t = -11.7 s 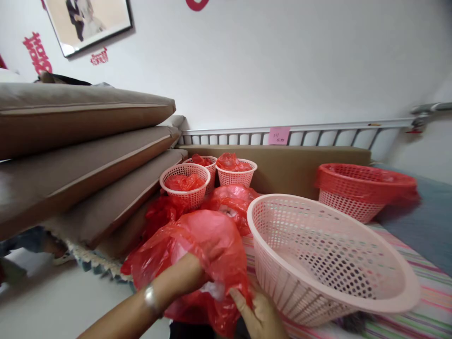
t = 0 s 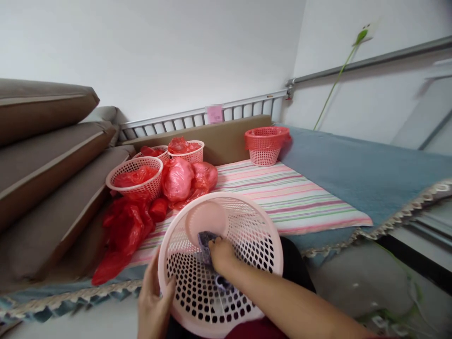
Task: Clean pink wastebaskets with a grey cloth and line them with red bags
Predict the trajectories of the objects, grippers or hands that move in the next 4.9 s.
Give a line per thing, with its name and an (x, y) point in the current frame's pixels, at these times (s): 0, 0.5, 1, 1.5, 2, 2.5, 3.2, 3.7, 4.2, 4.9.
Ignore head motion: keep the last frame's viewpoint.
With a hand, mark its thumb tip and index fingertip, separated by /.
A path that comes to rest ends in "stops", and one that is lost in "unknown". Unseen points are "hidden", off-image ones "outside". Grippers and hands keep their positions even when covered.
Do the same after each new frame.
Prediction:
pink perforated wastebasket: (220, 259) (225, 248) (236, 220) (236, 203) (233, 204) (231, 202) (230, 203) (225, 201) (223, 204) (220, 202)
grey cloth: (208, 250) (214, 243) (224, 227) (228, 203) (215, 229) (225, 202) (217, 220) (221, 204) (211, 232) (216, 205)
left hand: (176, 268)/(162, 249) (183, 280)/(175, 252) (207, 243)/(204, 230) (212, 215)/(212, 209) (207, 210)/(212, 210) (206, 215)/(208, 213) (207, 216)/(212, 219) (199, 212)/(204, 213) (198, 214)/(206, 217) (195, 211)/(198, 210)
right hand: (219, 249)/(214, 247) (210, 225)/(206, 213) (222, 216)/(224, 206) (227, 199)/(230, 194) (216, 227)/(213, 219) (229, 196)/(226, 190) (222, 217)/(217, 209) (224, 196)/(223, 191) (217, 230)/(210, 221) (219, 198)/(217, 192)

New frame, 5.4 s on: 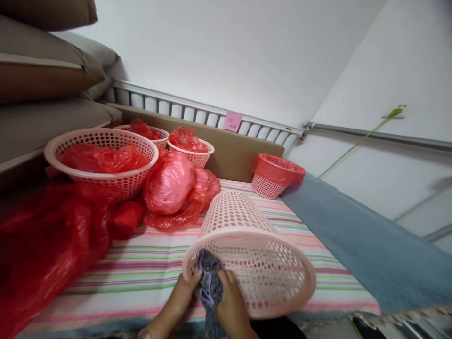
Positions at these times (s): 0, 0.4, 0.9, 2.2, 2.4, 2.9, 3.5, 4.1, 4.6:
pink perforated wastebasket: (246, 256) (248, 246) (238, 246) (229, 245) (233, 243) (234, 238) (236, 241) (238, 245) (230, 247)
grey cloth: (209, 284) (218, 238) (205, 272) (193, 287) (204, 265) (210, 233) (194, 291) (214, 237) (193, 290)
left hand: (204, 268)/(205, 252) (208, 265)/(209, 253) (197, 254)/(198, 243) (187, 250)/(191, 243) (195, 257)/(197, 245) (193, 254)/(195, 244) unknown
right hand: (221, 294)/(211, 270) (223, 223)/(222, 218) (215, 272)/(208, 254) (206, 301)/(196, 282) (216, 263)/(208, 248) (214, 218)/(214, 212) (209, 297)/(199, 276) (220, 222)/(219, 215) (208, 297)/(197, 279)

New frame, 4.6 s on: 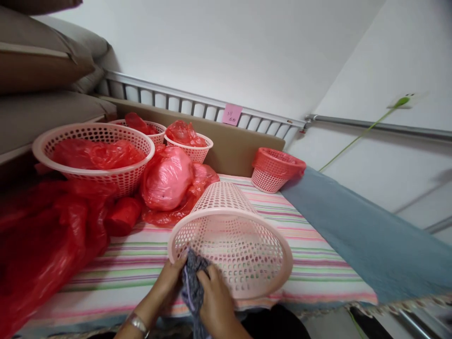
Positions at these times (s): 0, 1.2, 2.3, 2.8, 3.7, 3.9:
pink perforated wastebasket: (230, 242) (224, 238) (223, 234) (229, 234) stops
grey cloth: (194, 285) (194, 284) (198, 257) (201, 239) (195, 289) (201, 262)
right hand: (208, 291)/(197, 274) (206, 287)/(198, 276) (208, 253)/(201, 244) (210, 234)/(207, 224) (208, 294)/(196, 272) (212, 260)/(204, 243)

